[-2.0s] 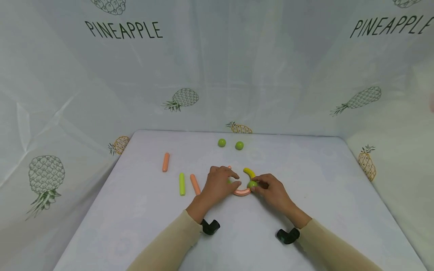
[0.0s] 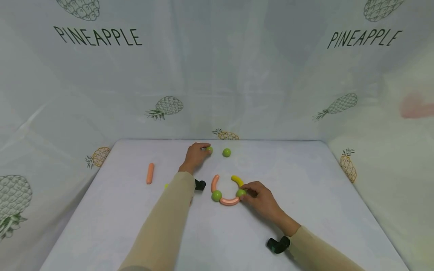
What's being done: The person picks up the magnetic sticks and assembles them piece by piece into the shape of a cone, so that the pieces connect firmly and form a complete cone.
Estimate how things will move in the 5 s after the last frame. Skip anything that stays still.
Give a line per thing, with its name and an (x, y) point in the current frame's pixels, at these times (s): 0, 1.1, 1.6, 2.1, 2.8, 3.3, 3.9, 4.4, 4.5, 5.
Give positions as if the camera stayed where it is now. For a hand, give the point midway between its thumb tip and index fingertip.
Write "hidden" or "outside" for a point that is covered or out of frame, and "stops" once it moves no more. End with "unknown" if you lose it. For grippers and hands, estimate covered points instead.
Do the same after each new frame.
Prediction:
green magnetic ball: (210, 151) (216, 155) (223, 169) (223, 174) stops
left hand: (211, 149) (219, 155) (225, 170) (226, 175) stops
right hand: (242, 196) (241, 195) (241, 195) (242, 195) (243, 185) (243, 185) (243, 185) (243, 189) (243, 189) (245, 183)

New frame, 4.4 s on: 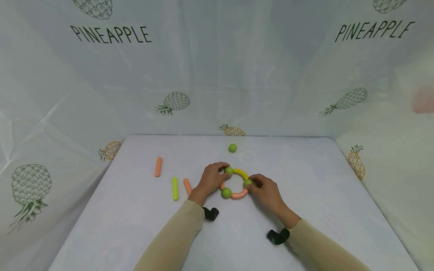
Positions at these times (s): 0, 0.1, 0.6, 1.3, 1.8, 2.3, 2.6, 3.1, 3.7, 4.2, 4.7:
left hand: (232, 172) (232, 172) (231, 173) (230, 173) (230, 172) (228, 170) (219, 167) (174, 158) (155, 164) (157, 167) (159, 168)
right hand: (249, 184) (249, 184) (251, 178) stops

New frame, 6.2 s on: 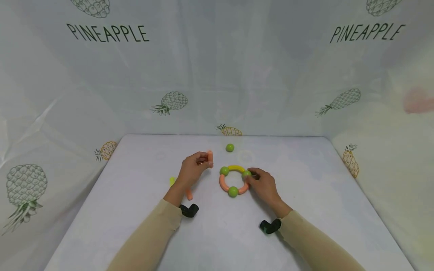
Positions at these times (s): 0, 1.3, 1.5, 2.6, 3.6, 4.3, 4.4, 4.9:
green magnetic ball: (224, 171) (227, 171) (231, 166) (236, 164) stops
straight pink magnetic stick: (210, 159) (228, 159) (234, 157) (240, 156) stops
left hand: (212, 161) (228, 166) (229, 173) (227, 180) (198, 181) (173, 189) (171, 188) (160, 185)
right hand: (248, 175) (250, 176) (251, 178) (248, 184) stops

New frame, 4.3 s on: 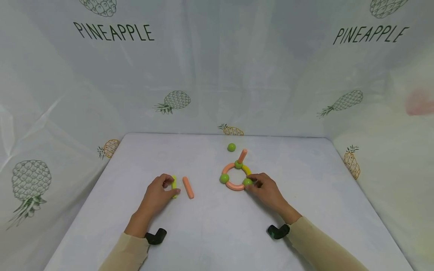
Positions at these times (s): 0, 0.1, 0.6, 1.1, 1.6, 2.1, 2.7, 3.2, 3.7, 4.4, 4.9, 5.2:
straight lime green magnetic stick: (174, 186) (174, 185) (170, 180) (168, 181) (168, 175) (172, 171) (209, 169) (221, 168) stops
left hand: (175, 188) (173, 187) (162, 183) (163, 186) (162, 180) (171, 174) (209, 173) (222, 172) stops
right hand: (249, 185) (249, 184) (249, 184) (248, 185) (248, 185) (249, 185) (248, 184) (248, 185) (248, 184) (246, 187) (245, 188) (251, 175)

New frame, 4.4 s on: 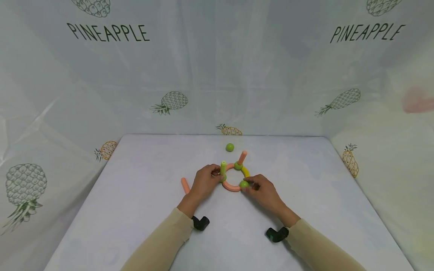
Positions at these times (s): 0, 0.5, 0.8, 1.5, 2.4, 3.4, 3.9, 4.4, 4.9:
green magnetic ball: (238, 166) (241, 170) (240, 169) (241, 169) (244, 173) stops
straight pink magnetic stick: (242, 157) (245, 161) (245, 161) (245, 161) (248, 166) stops
straight lime green magnetic stick: (223, 169) (222, 167) (222, 167) (222, 166) (225, 160) stops
straight pink magnetic stick: (185, 186) (185, 186) (185, 186) (185, 186) (186, 189) (180, 179) (179, 172) (195, 173) (222, 179)
left hand: (224, 175) (222, 174) (222, 174) (216, 174) (186, 187) (177, 181) (178, 175) (196, 176) (224, 180)
right hand: (245, 187) (244, 188) (250, 175) (244, 170) (247, 175) stops

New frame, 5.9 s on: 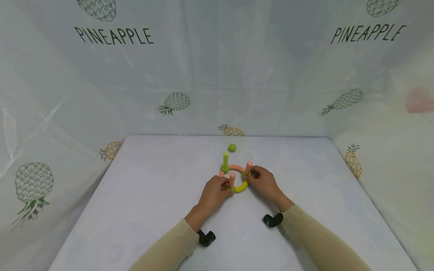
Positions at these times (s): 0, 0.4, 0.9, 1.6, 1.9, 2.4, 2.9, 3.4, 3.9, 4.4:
green magnetic ball: (244, 175) (244, 177) (242, 182) (239, 185) stops
straight pink magnetic stick: (248, 168) (248, 170) (244, 175) (242, 178) stops
straight pink magnetic stick: (231, 181) (231, 184) (221, 183) (218, 178) stops
left hand: (234, 190) (232, 189) (225, 187) (220, 187) stops
right hand: (247, 176) (247, 178) (244, 183) (241, 186) (241, 187) (240, 188) (244, 188) (245, 159) (232, 147) (234, 149)

